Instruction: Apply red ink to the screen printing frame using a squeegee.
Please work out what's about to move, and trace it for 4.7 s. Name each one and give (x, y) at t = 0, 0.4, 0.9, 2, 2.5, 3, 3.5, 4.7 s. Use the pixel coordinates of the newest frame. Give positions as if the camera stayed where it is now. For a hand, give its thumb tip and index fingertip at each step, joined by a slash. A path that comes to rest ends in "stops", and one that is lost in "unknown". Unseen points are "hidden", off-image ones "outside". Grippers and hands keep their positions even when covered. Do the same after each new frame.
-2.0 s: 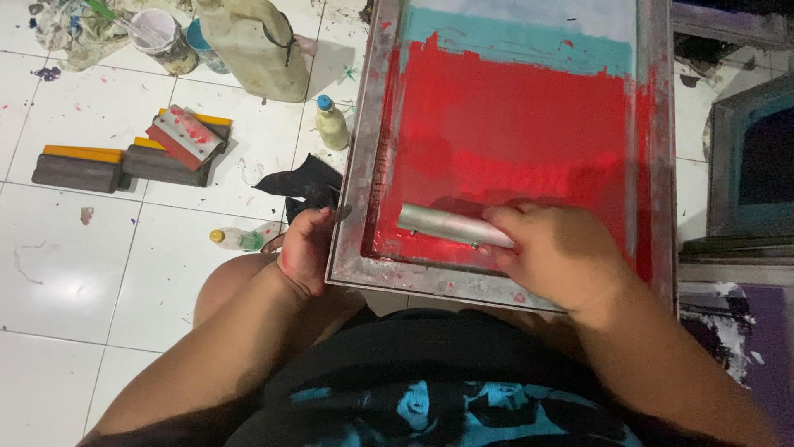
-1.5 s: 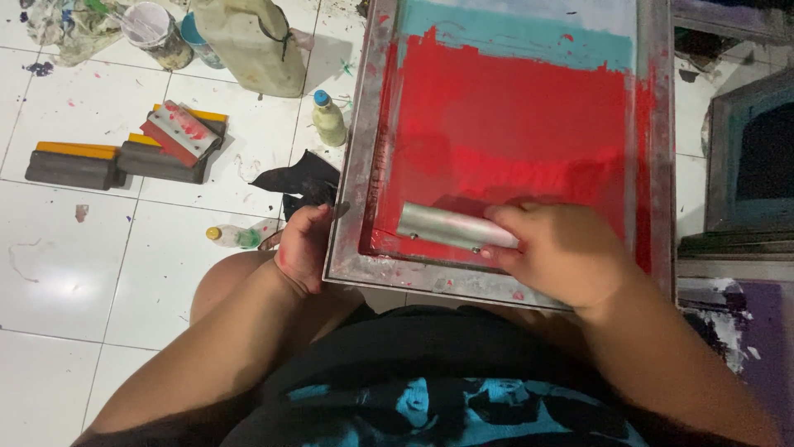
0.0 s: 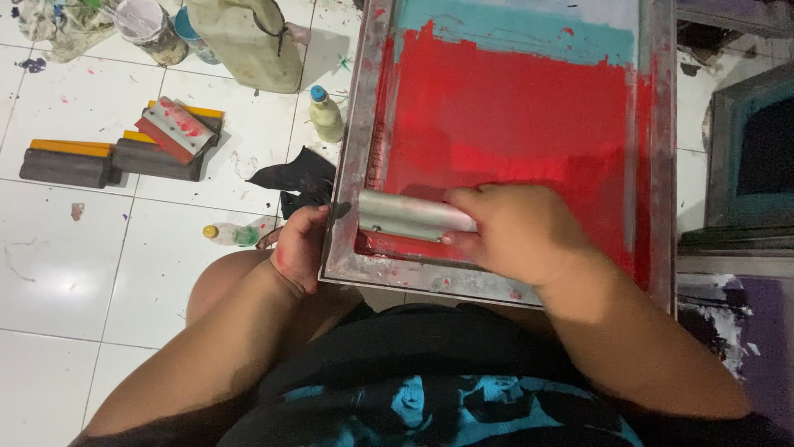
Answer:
aluminium squeegee with orange-red blade: (421, 220) (423, 223) (461, 227) (531, 234) (611, 213) (687, 172) (501, 116) (455, 229)
metal screen printing frame with red ink: (511, 87) (515, 88) (517, 90) (518, 89) (519, 86) (513, 88) (506, 86) (495, 76)
left hand: (332, 211)/(361, 204) (333, 212)/(365, 206) (336, 211)/(366, 205) (323, 211)/(357, 211) (319, 208)/(356, 209) (321, 213)/(355, 212) (331, 208)/(367, 205) (334, 190)/(365, 209)
right hand: (448, 243)/(457, 211) (450, 245)/(456, 213) (489, 249)/(497, 225) (558, 261)/(561, 219) (635, 252)/(654, 219) (680, 208)/(706, 178) (536, 151)/(536, 119) (505, 240)/(494, 216)

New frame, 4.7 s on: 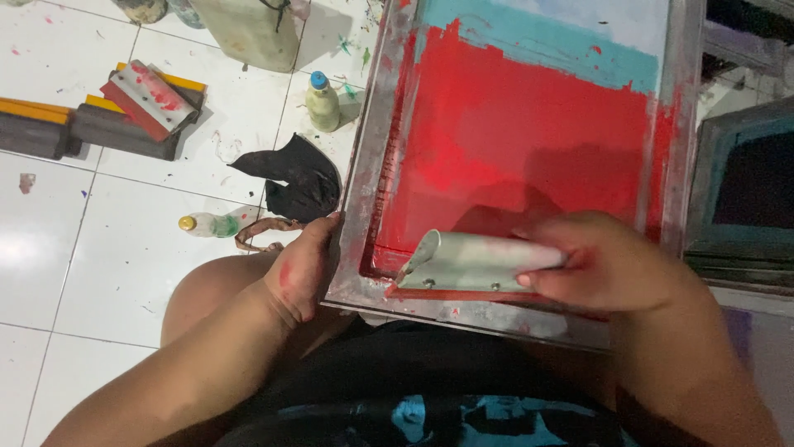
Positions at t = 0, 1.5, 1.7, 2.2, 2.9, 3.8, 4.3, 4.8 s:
aluminium squeegee with orange-red blade: (478, 264) (468, 146) (472, 210) (496, 244) (496, 222) (527, 210) (478, 231) (740, 183)
metal screen printing frame with red ink: (527, 99) (543, 94) (547, 97) (552, 107) (593, 121) (593, 121) (593, 121) (557, 113)
left hand: (350, 212)/(379, 230) (367, 214)/(385, 227) (365, 212)/(389, 227) (341, 234)/(346, 231) (425, 242)/(426, 219) (507, 192)/(419, 166) (402, 224)/(384, 178) (371, 189)/(331, 167)
right hand: (531, 283)/(521, 256) (497, 179)/(495, 137) (508, 238)/(495, 198) (541, 260)/(554, 216) (547, 226)/(563, 189) (593, 187)/(572, 187) (538, 271)/(543, 230) (770, 260)/(784, 215)

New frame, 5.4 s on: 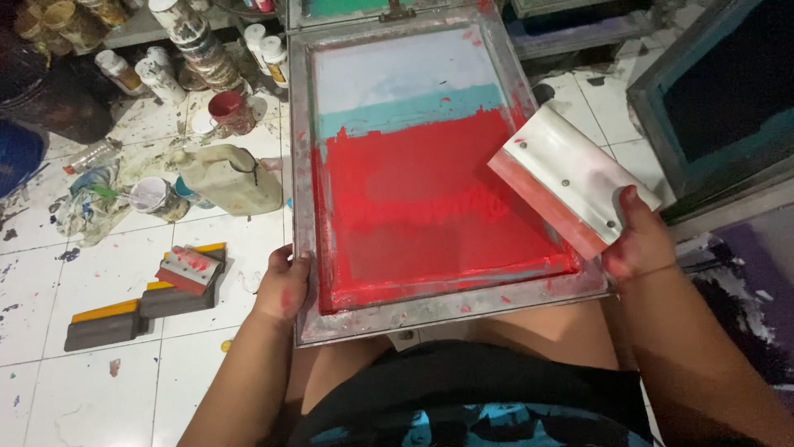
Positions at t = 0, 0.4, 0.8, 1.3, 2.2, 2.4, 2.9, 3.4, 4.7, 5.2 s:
aluminium squeegee with orange-red blade: (573, 178) (563, 185) (559, 196) (555, 206) (551, 203) (538, 208) (463, 276) (457, 282) (443, 244) (438, 228)
left hand: (305, 252)/(295, 251) (304, 253)/(292, 252) (308, 255)/(292, 253) (310, 257)/(293, 254) (318, 262)/(299, 259) (320, 269)/(294, 261) (408, 302)/(411, 246) (402, 304)/(413, 275) (392, 274)/(400, 255) (411, 241)/(417, 226)
right hand: (627, 187)/(597, 173) (614, 191)/(605, 185) (591, 192)/(592, 189) (585, 198)/(586, 193) (580, 206)/(587, 207) (555, 244)/(572, 231) (526, 308)/(496, 293) (509, 311)/(488, 286) (479, 297)/(482, 286) (469, 237)/(459, 210)

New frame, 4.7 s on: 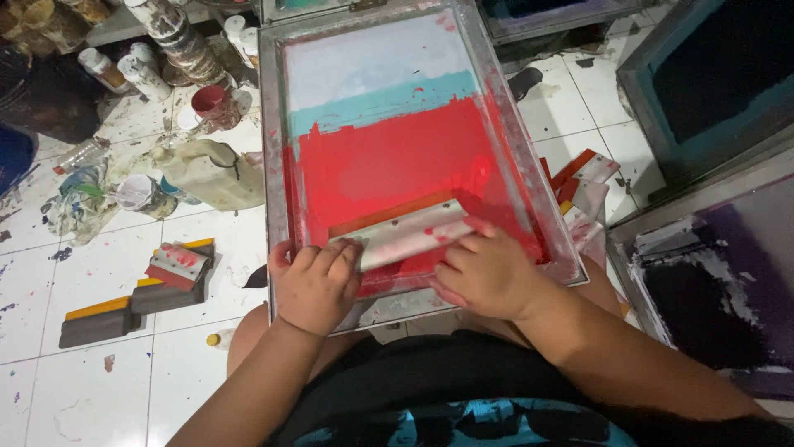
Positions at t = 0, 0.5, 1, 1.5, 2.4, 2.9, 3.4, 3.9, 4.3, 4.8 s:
aluminium squeegee with orange-red blade: (402, 233) (401, 218) (426, 136) (429, 134) (446, 186) (457, 220) (459, 229) (464, 229) (454, 141) (429, 106)
left hand: (351, 264)/(356, 246) (370, 231)/(374, 216) (391, 150)/(396, 138) (392, 146)/(407, 133) (410, 204)/(421, 190) (414, 237)/(423, 229) (425, 242)/(428, 233) (431, 240)/(430, 228) (420, 159)/(415, 150) (398, 121)/(400, 106)
right hand: (441, 285)/(444, 275) (435, 226)/(424, 199) (461, 136)/(451, 126) (464, 134)/(452, 127) (482, 193)/(478, 182) (501, 229)/(498, 216) (506, 241)/(503, 229) (509, 241)/(504, 227) (489, 152)/(491, 140) (466, 109)/(460, 105)

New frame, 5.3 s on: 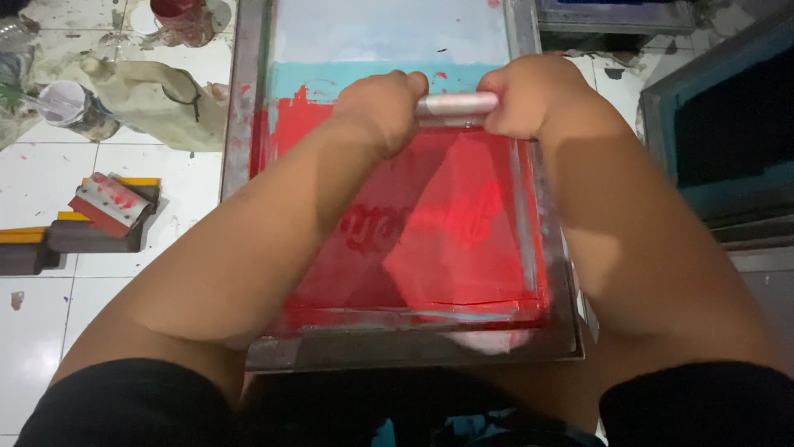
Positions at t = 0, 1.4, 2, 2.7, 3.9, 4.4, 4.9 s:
aluminium squeegee with orange-red blade: (450, 109) (465, 281) (456, 245) (463, 279) (436, 195) (328, 128) (309, 191)
left hand: (387, 121)/(409, 110) (431, 301)/(426, 270) (411, 260)/(411, 226) (429, 285)/(423, 260) (237, 253)/(209, 232) (235, 262)/(256, 243) (245, 265)/(262, 245)
right hand: (505, 118)/(488, 118) (511, 304)/(505, 284) (508, 278)/(509, 248) (506, 300)/(518, 281) (470, 226)/(475, 191) (363, 149)/(359, 122) (348, 210)/(340, 183)

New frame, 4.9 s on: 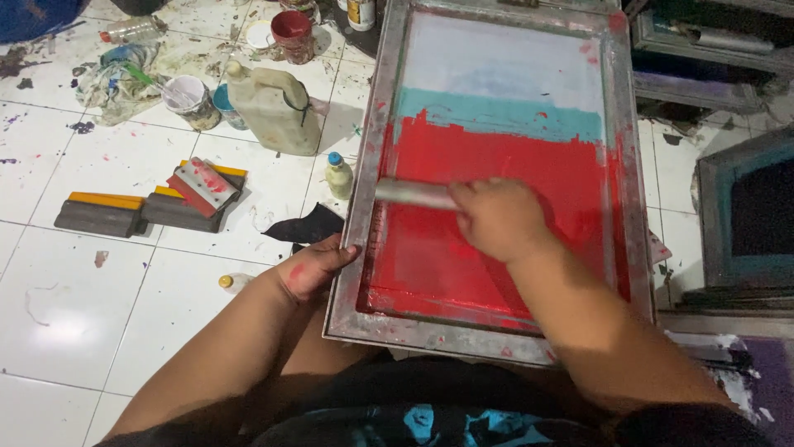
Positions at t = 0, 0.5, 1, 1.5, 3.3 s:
aluminium squeegee with orange-red blade: (428, 195) (490, 221) (489, 292) (789, 274) hidden
metal screen printing frame with red ink: (496, 159) (500, 163) (536, 185) (523, 180) (467, 164)
left hand: (365, 248)/(373, 236) (359, 248)/(361, 237) (393, 285)/(393, 236) (366, 274)/(351, 238) (296, 248)/(311, 255)
right hand: (461, 216)/(455, 192) (510, 251)/(523, 234) (507, 284)/(473, 303) outside/(764, 274) (610, 371)/(607, 380)

